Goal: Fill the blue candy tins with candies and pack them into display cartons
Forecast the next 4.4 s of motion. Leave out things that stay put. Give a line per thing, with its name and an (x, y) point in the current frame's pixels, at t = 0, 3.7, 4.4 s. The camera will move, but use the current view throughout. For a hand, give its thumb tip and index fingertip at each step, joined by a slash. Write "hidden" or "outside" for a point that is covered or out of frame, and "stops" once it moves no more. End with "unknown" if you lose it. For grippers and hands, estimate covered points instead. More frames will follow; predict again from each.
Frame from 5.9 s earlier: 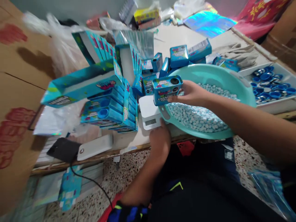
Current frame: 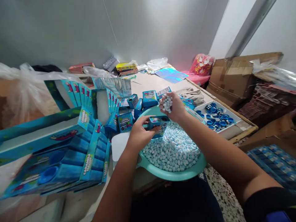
blue candy tin: (157, 126) (139, 120) (120, 138)
left hand: (160, 127)/(155, 118) (143, 123)/(132, 113) (125, 139)/(112, 132)
right hand: (165, 93)/(164, 98) (137, 110)/(138, 118) (151, 141)/(148, 137)

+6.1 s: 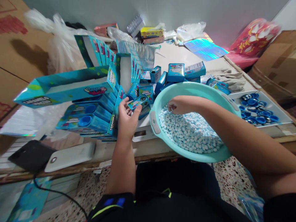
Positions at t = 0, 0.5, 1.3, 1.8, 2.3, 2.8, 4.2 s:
blue candy tin: (140, 107) (142, 100) (142, 102) (141, 109) stops
left hand: (140, 105)/(130, 98) (144, 112)/(152, 102) (144, 109)/(133, 91) (138, 111)/(125, 93) (135, 105)/(126, 93) (134, 103)/(129, 95) (132, 101)/(130, 96)
right hand: (174, 112)/(170, 113) (173, 113)/(168, 114) (171, 113)/(169, 114) (168, 118)/(171, 115) (172, 115)/(174, 115) (173, 114)/(172, 116) (156, 98)/(156, 97)

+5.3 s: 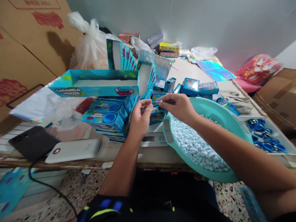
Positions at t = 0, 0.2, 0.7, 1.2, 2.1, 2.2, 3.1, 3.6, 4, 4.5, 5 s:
blue candy tin: (156, 115) (156, 115) (156, 115) (156, 115) (156, 115) (156, 115) (159, 102) (160, 104) (164, 106) (156, 111) (156, 113)
left hand: (152, 103)/(151, 101) (150, 103)/(150, 102) (150, 105)/(151, 102) (148, 110)/(147, 106) (155, 110)/(149, 98) (158, 115)/(146, 95) (157, 112)/(168, 104) (155, 111)/(166, 103) (159, 112)/(163, 102) (158, 114)/(152, 102) (149, 109)/(146, 95)
right hand: (158, 103)/(158, 102) (157, 103)/(158, 102) (158, 103)/(159, 101) (162, 100)/(162, 98) (176, 111)/(177, 109) (183, 118)/(182, 113) (179, 106)/(172, 103) (179, 106)/(172, 104) (180, 106)/(172, 103) (180, 106)/(172, 103) (180, 110)/(172, 103)

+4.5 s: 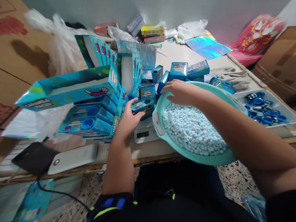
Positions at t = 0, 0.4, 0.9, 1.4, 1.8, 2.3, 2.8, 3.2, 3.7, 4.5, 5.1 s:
blue candy tin: (143, 108) (144, 110) (144, 110) (144, 110) (139, 113) (56, 37) (55, 51) (73, 60) (75, 51) stops
blue candy tin: (148, 93) (148, 93) (148, 93) (148, 93) (148, 93) (148, 93) (148, 93) (148, 93) (148, 93) (141, 95) (180, 102)
open blue display carton: (68, 88) (68, 88) (68, 88) (68, 88) (67, 104) (89, 111) (91, 108) (81, 104) (79, 105) (75, 101) (68, 96)
left hand: (146, 110)/(139, 99) (135, 107)/(129, 93) (134, 107)/(129, 93) unknown
right hand: (169, 97)/(160, 96) (170, 101)/(160, 96) (170, 111)/(166, 107) (161, 101)/(159, 101) (144, 114)/(139, 107) (64, 48)/(65, 29) (61, 64)/(60, 49) (76, 67)/(74, 54) (78, 46)/(84, 38) (142, 99)/(137, 91) (178, 97)/(176, 102)

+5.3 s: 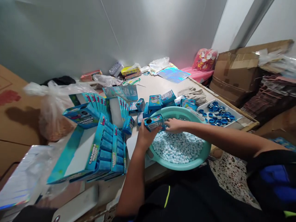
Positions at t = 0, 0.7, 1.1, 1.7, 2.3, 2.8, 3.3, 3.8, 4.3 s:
blue candy tin: (154, 123) (160, 123) (153, 125) (148, 123) (151, 123) (153, 120) (156, 118) (161, 125) (160, 128)
handful of blue and white candies: hidden hidden hidden hidden hidden hidden hidden (180, 114) (172, 117)
left hand: (160, 126)/(152, 119) (163, 128)/(156, 125) (163, 128)/(159, 117) (147, 122)/(145, 117) (158, 124)/(149, 119) (161, 123)/(156, 114) (160, 123)/(156, 114) (160, 132)/(161, 121) (164, 134)/(165, 124)
right hand: (164, 129)/(165, 125) (166, 155)/(161, 138) (168, 147)/(164, 135) (163, 158)/(158, 141) (173, 125)/(171, 121) (160, 128)/(160, 133) (161, 124)/(155, 134) (180, 105)/(177, 106) (173, 107)/(170, 111)

